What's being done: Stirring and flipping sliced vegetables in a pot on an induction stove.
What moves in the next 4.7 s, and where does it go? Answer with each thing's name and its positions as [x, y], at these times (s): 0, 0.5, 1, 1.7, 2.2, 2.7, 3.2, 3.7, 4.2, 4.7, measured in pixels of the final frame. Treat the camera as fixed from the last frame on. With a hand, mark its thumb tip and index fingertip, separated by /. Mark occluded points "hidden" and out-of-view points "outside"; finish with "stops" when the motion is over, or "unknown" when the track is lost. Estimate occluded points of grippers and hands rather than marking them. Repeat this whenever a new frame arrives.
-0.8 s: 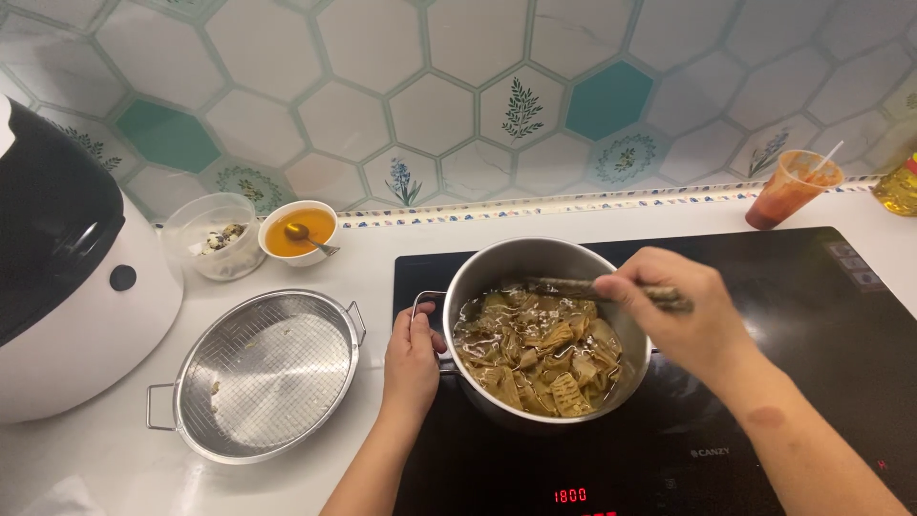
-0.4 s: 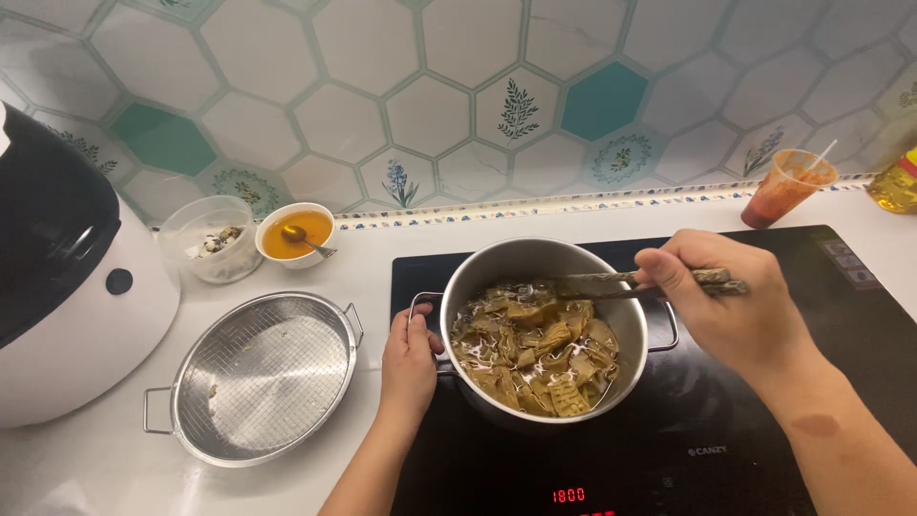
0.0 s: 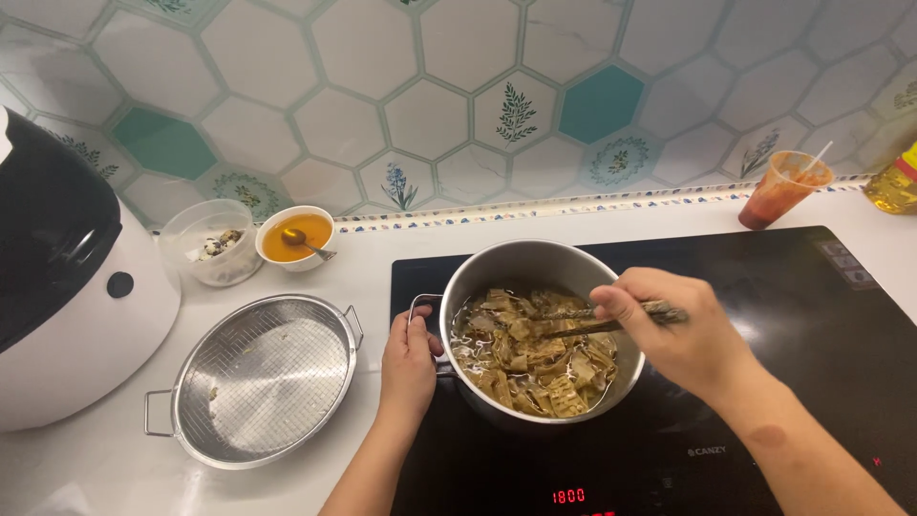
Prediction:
pair of dark wooden chopsticks: [609, 318] [621, 311] [615, 310] [625, 320] [628, 340] [630, 323] [617, 355] [677, 279] [627, 321] [670, 285]
right hand: [600, 299]/[601, 301] [612, 273]/[615, 297] [609, 284]/[615, 292] [621, 272]/[618, 306] [649, 282]/[635, 299] [639, 306]/[637, 311] [610, 355]/[614, 357] [724, 223]/[707, 250] [652, 284]/[645, 314] [749, 238]/[702, 285]

